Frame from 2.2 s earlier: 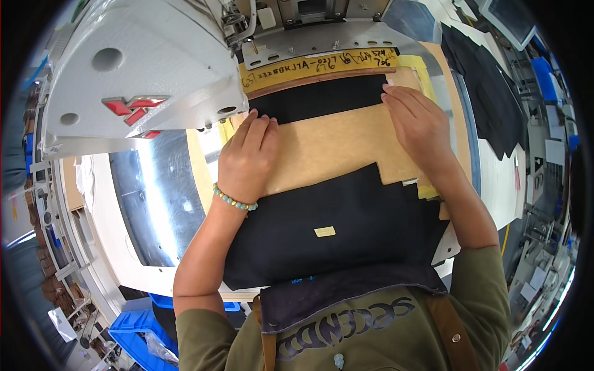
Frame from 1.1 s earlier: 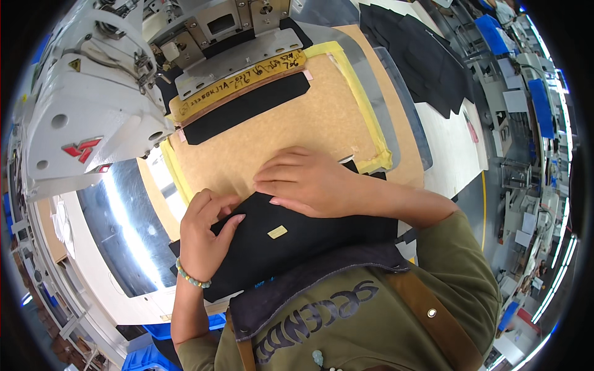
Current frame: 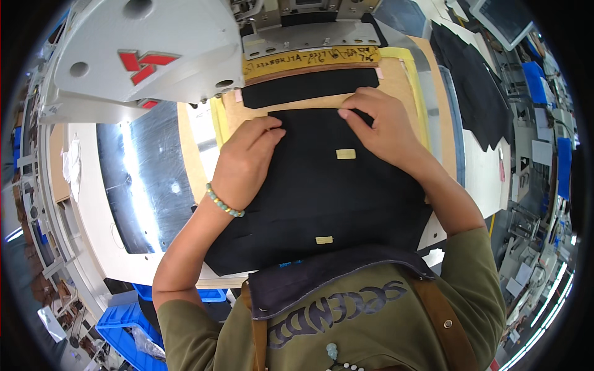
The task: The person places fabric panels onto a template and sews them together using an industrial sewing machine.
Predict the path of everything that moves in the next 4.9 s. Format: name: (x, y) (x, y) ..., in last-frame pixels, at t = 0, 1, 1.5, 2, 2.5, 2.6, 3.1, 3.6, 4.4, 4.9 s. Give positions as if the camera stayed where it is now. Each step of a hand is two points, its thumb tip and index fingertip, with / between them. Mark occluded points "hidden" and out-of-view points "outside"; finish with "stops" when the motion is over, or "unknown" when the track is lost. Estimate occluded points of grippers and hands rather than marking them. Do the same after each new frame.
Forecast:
black fabric panel with yellow sticker: (329, 167) (319, 130) (317, 132) (320, 128) stops
left hand: (273, 138)/(278, 129) (246, 111)/(251, 98) (245, 114)/(249, 101) (247, 113)/(249, 101) (278, 116)/(286, 92) (299, 114)/(309, 88) (295, 113)/(311, 86) (294, 112)/(312, 84) (281, 134)/(286, 103) unknown
right hand: (343, 114)/(347, 111) (319, 73)/(324, 71) (323, 77)/(325, 76) (322, 71)/(329, 72) (321, 73)/(330, 72) (321, 74)/(330, 73) (349, 70)/(358, 70) (343, 99)/(327, 85) (345, 100)/(323, 84) (344, 101)/(322, 87)

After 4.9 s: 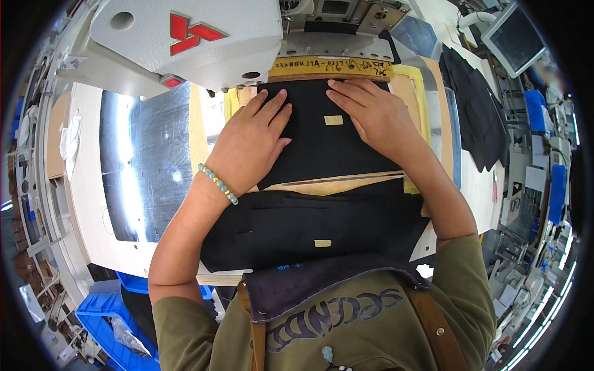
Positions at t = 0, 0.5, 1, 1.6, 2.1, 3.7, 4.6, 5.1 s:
black fabric panel with yellow sticker: (328, 133) (326, 133) (322, 133) (320, 142) (320, 143) (321, 144) (284, 154) (317, 156)
tan sewing template with yellow tape: (325, 185) (327, 189) (331, 187) (337, 193) (335, 195) (316, 196) (315, 201) (414, 110)
right hand: (353, 111)/(334, 94) (348, 112)/(329, 97) (344, 118)/(328, 99) (339, 120)/(324, 96) (337, 122)/(326, 97) (380, 128)/(367, 107) (381, 132)/(373, 109) (484, 221)/(477, 206)

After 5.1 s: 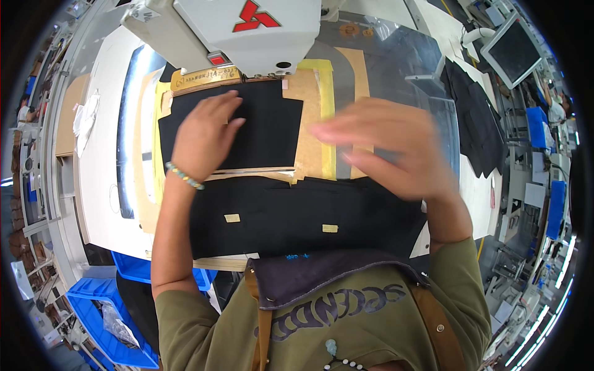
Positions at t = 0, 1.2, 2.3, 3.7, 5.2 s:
black fabric panel with yellow sticker: (241, 132) (321, 125) (367, 181) (446, 256) hidden
left hand: (237, 118)/(240, 97) (246, 111)/(245, 94) (318, 137)/(328, 127) (112, 173)/(113, 153) (332, 170)/(344, 155)
right hand: (350, 161)/(328, 143) (383, 110)/(390, 99) (417, 177)/(409, 153) (466, 277)/(476, 271) (513, 123)/(515, 120)

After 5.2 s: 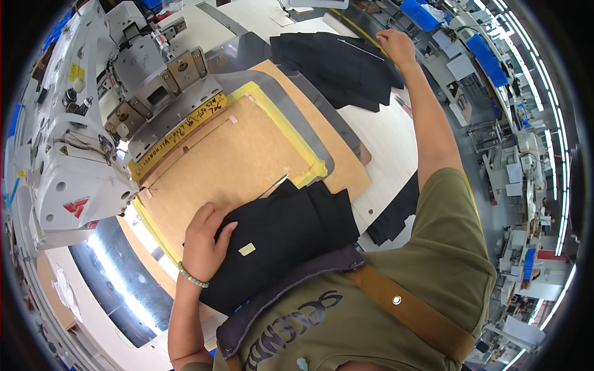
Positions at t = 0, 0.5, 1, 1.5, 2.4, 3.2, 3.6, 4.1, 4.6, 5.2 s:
black fabric panel with zipper: (342, 67) (334, 64) (347, 80) (291, 117) (228, 131) (189, 162) stops
left hand: (233, 225)/(233, 207) (233, 231)/(230, 212) (236, 232)/(237, 214) (209, 232)/(205, 212) (196, 169)/(201, 147) (174, 207)/(171, 188) (174, 203)/(173, 186) (174, 196)/(171, 181) (172, 205)/(168, 192) (168, 204)/(168, 190)
right hand: (376, 39)/(377, 35) (358, 45)/(357, 37) outside (299, 71)/(297, 71) (274, 124)/(268, 114) (246, 139)/(238, 135) stops

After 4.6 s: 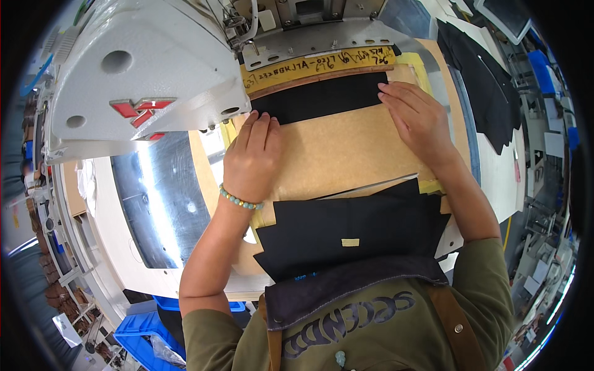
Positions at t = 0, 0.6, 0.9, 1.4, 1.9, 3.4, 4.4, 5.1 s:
left hand: (270, 138)/(273, 121) (266, 135)/(273, 119) (258, 138)/(266, 120) (260, 138)/(266, 120) (260, 139)/(265, 119) (310, 217)/(311, 197) (288, 160)/(282, 123) (278, 158)/(273, 124)
right hand: (390, 105)/(386, 96) (394, 107)/(387, 98) (391, 112)/(384, 100) (390, 109)/(387, 98) (390, 107)/(387, 97) (387, 188)/(384, 174) (377, 138)/(378, 103) (370, 139)/(373, 104)

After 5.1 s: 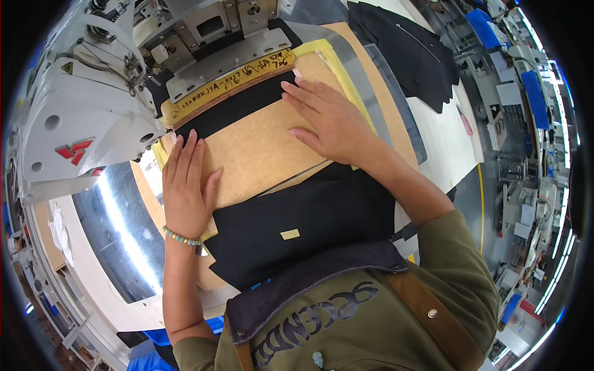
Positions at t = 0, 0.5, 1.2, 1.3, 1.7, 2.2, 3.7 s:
black fabric panel with yellow sticker: (291, 225) (291, 225) (287, 261) (292, 243) (273, 169) (272, 170) (255, 147)
left hand: (212, 171)/(200, 140) (236, 214)/(231, 194) (236, 265)/(231, 260) (220, 248)/(216, 240) (209, 170)/(198, 131) (209, 171)/(203, 134) (184, 159)/(187, 138)
right hand: (291, 132)/(288, 98) (415, 356)/outside (300, 264)/(303, 253) (288, 232)/(296, 220) (259, 124)/(268, 118) (261, 128)/(261, 121) (243, 95)/(243, 89)

